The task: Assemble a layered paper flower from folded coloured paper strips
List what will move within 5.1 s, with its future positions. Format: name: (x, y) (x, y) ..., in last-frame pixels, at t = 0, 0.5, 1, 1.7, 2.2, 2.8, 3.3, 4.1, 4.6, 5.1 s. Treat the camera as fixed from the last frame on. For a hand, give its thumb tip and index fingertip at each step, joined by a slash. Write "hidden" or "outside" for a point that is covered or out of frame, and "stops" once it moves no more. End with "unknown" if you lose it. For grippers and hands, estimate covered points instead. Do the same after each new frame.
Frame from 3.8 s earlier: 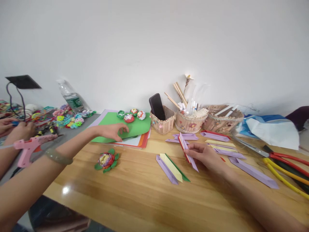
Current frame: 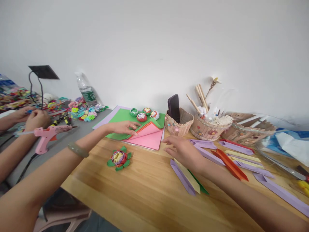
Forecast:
left hand: (138, 135)/(134, 137) (138, 136)/(135, 137) (138, 134)/(136, 137) (138, 133)/(136, 137) (137, 130)/(132, 135) (135, 137)/(140, 133) (132, 130)/(137, 127) (133, 130)/(124, 126) (132, 133)/(128, 129) (131, 132)/(130, 128)
right hand: (167, 148)/(162, 144) (157, 140)/(155, 142) unknown

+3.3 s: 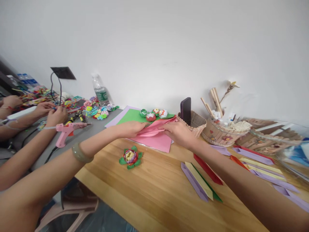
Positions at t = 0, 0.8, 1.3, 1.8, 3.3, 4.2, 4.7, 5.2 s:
pink paper sheet: (154, 131) (153, 132) (154, 133) (154, 133) (153, 129) (154, 130) (148, 136) outside
left hand: (143, 131)/(148, 128) (144, 130)/(135, 127) (143, 133)/(139, 129) (143, 132)/(141, 128) (139, 125)/(143, 115) (136, 130)/(145, 129) (133, 118)/(145, 119) (140, 122)/(145, 120)
right hand: (163, 130)/(157, 131) (175, 146)/(165, 127) (174, 142)/(169, 121) (174, 144)/(171, 123) (162, 127)/(162, 122) (167, 128)/(161, 128) (171, 138)/(164, 140) (279, 82)/(288, 89)

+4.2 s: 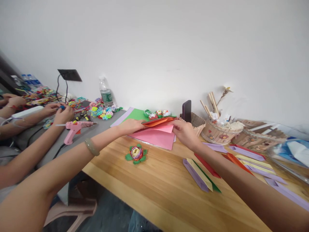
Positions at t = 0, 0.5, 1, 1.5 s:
stack of coloured paper sheets: (147, 122) (148, 120) (151, 121) (150, 130)
pink paper sheet: (158, 129) (155, 133) (197, 26) (274, 29)
left hand: (141, 129)/(149, 129) (138, 118)/(149, 119) (145, 122)/(149, 120) (152, 136)/(159, 138)
right hand: (170, 127)/(165, 127) (176, 134)/(170, 136) (261, 88)/(267, 93) outside

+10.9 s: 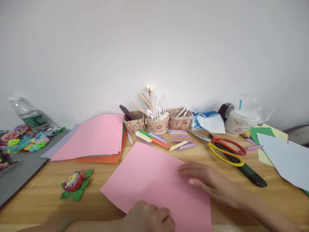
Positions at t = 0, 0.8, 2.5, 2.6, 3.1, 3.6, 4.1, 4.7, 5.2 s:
pink paper sheet: (159, 184) (154, 177) (157, 171) (157, 171) (159, 175) (159, 174) stops
left hand: (159, 218)/(162, 226) (150, 169)/(164, 155) (155, 161)/(159, 153) (155, 162)/(158, 153) (154, 161)/(158, 153) (154, 160)/(158, 153) (149, 159)/(157, 155) (145, 158)/(156, 155) (145, 158)/(155, 155)
right hand: (189, 179)/(179, 176) (191, 179)/(185, 168) (188, 177)/(184, 166) (186, 182)/(180, 171) (187, 199)/(175, 183) (212, 215)/(196, 188) (217, 215)/(200, 187) (214, 215)/(200, 187) (209, 216)/(199, 185)

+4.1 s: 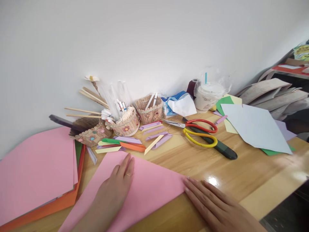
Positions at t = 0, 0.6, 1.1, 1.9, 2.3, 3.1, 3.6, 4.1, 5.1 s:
pink paper sheet: (135, 191) (134, 191) (134, 190) (134, 190) (132, 191) (134, 193) (133, 192) (133, 193) (125, 195)
left hand: (120, 175)/(132, 162) (114, 176)/(132, 161) (114, 177)/(130, 162) (114, 175)/(130, 161) (113, 175)/(129, 160) (115, 175)/(130, 160) (115, 175)/(129, 161) (115, 176)/(130, 161) (161, 225)/(168, 196)
right hand: (203, 217)/(182, 190) (201, 218)/(182, 189) (196, 220)/(181, 186) (197, 214)/(179, 185) outside/(203, 182) (167, 230)/(156, 199) outside/(196, 183) outside/(167, 182) outside/(169, 189)

